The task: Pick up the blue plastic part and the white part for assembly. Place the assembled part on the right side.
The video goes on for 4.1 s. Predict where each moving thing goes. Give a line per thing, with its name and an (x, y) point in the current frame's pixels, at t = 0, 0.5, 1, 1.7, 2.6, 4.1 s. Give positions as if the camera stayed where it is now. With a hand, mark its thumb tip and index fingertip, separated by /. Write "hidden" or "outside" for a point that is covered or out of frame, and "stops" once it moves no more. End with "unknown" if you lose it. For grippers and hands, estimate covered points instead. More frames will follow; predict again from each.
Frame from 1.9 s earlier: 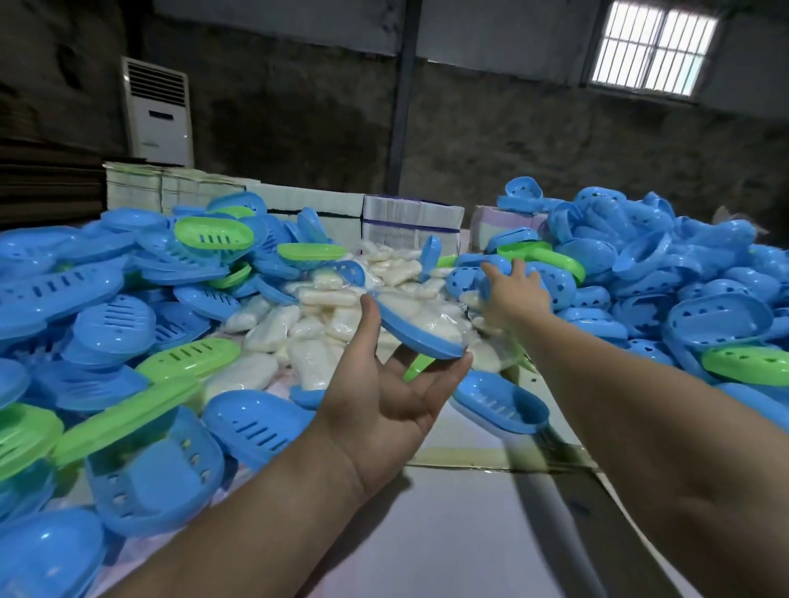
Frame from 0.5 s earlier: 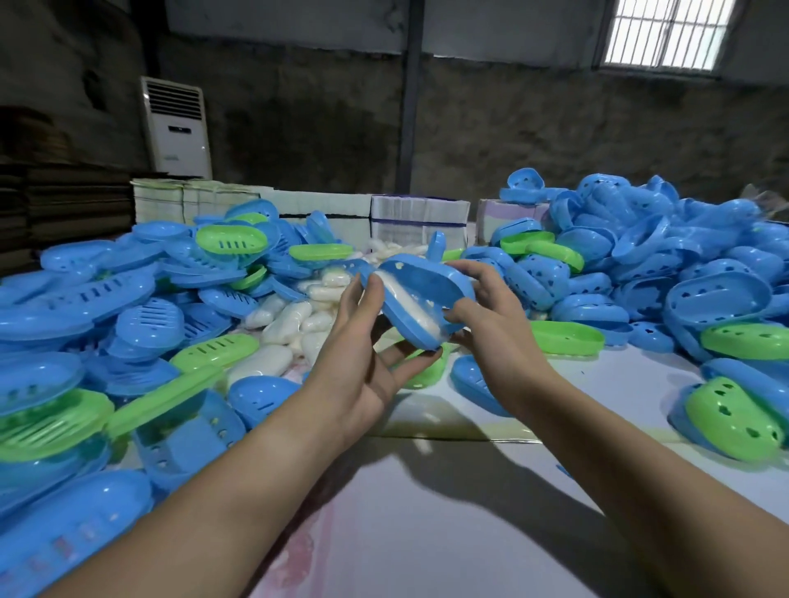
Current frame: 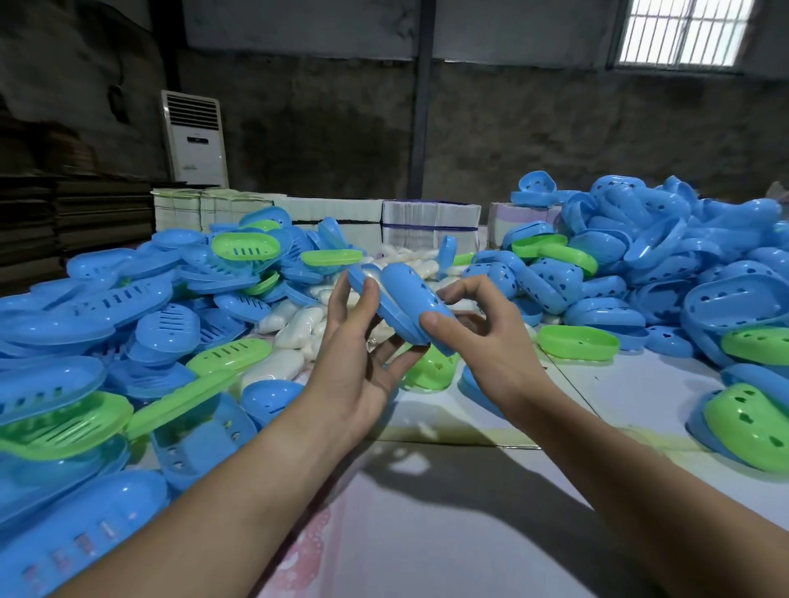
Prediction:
blue slotted soap dish base: (386, 308) (390, 296) (392, 294) (400, 303) (399, 309) (403, 311)
left hand: (383, 283)/(373, 267) (401, 291)/(378, 252) (409, 297)/(385, 259) (417, 300)/(404, 267) (412, 292)/(397, 263) (418, 295)/(396, 274)
right hand: (425, 321)/(440, 308) (424, 336)/(426, 271) (423, 343)/(428, 275) (431, 341)/(428, 277) (426, 334)/(426, 266) (415, 324)/(419, 273)

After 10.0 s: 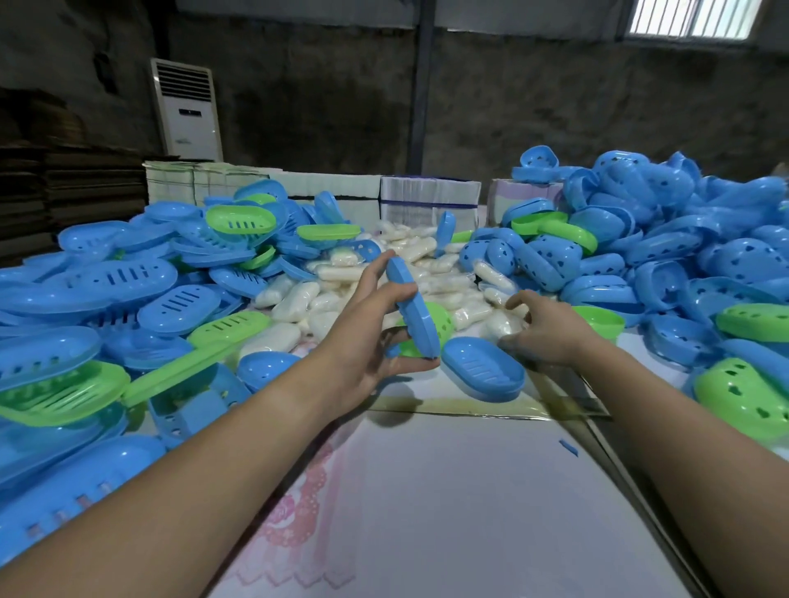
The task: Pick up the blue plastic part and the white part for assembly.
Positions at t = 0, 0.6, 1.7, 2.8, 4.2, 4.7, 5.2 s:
blue slotted soap dish base: (413, 306) (435, 316) (425, 312) (415, 285) (412, 281) stops
white wrapped soap bar: (502, 325) (452, 310) (423, 297) (426, 292) hidden hidden hidden
blue perforated soap dish lid: hidden hidden hidden (527, 268) (435, 296) (434, 297) (438, 286)
left hand: (417, 286)/(409, 250) (441, 301)/(423, 258) (421, 287)/(433, 276) (412, 269)/(435, 276) (417, 273)/(411, 246) (418, 278)/(403, 248) (416, 279)/(396, 238)
right hand: (494, 342)/(507, 306) (447, 290)/(448, 274) (432, 288)/(417, 285) (539, 277)/(532, 251) (433, 287)/(434, 249) (432, 288)/(433, 255) (436, 290)/(440, 252)

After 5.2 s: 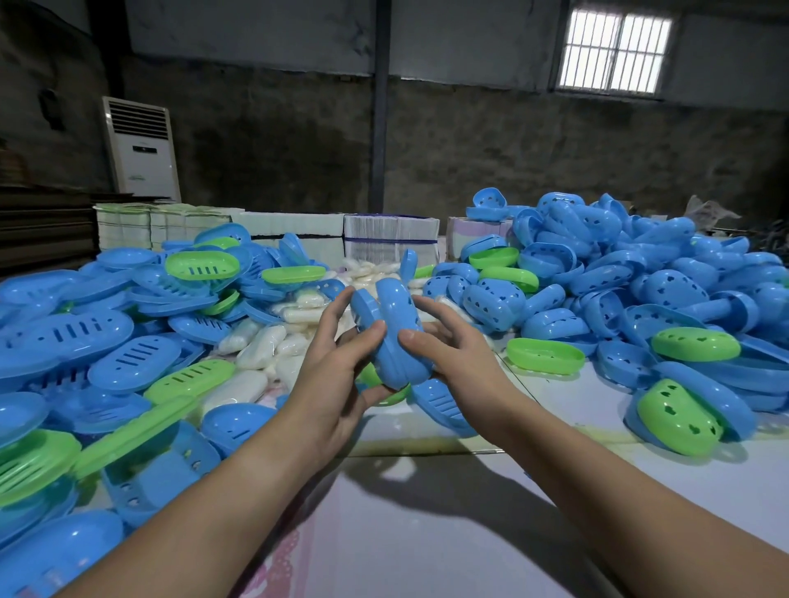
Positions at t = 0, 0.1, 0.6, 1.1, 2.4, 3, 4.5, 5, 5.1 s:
left hand: (381, 324)/(360, 285) (378, 320)/(358, 283) (369, 311)/(347, 275) (391, 331)/(364, 282) (402, 350)/(399, 315) (397, 343)/(390, 307) (400, 340)/(376, 285) (403, 344)/(386, 285) (403, 346)/(387, 291)

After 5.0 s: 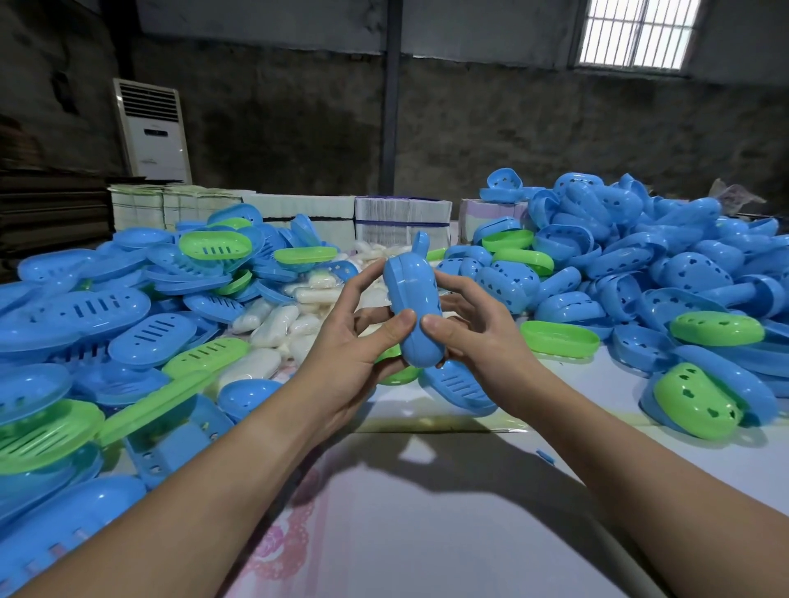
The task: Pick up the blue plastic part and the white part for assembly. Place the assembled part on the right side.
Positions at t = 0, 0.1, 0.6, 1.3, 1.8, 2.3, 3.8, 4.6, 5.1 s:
blue slotted soap dish base: (399, 306) (401, 310) (400, 322) (404, 330) (407, 329) (400, 328) (385, 315) (413, 320) outside
blue perforated soap dish lid: (419, 308) (420, 313) (419, 323) (424, 327) (425, 325) (419, 323) (407, 314) (434, 317) outside
left hand: (417, 321)/(401, 263) (417, 323)/(401, 268) (411, 309)/(399, 283) (398, 299)/(400, 272) (399, 296)/(399, 269) (394, 296)/(393, 272) (410, 324)/(376, 268) (432, 357)/(391, 262) unknown
right hand: (424, 319)/(422, 277) (421, 321)/(418, 283) (420, 328)/(412, 290) (421, 325)/(407, 284) (422, 318)/(410, 281) (415, 314)/(404, 282) (414, 304)/(401, 280) (424, 315)/(409, 279) outside

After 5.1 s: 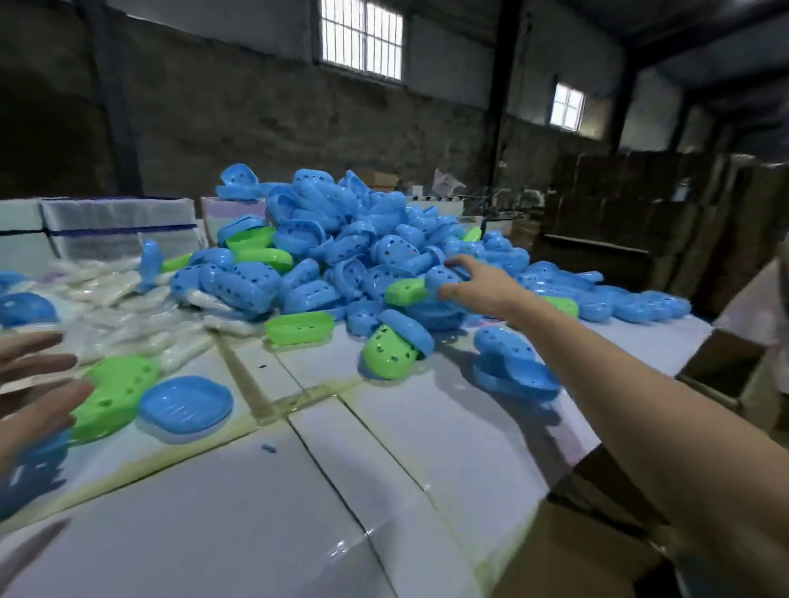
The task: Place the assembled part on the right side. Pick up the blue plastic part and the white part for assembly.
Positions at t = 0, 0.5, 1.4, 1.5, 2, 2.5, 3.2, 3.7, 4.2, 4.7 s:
white wrapped soap bar: hidden hidden hidden hidden hidden outside hidden hidden hidden (100, 340)

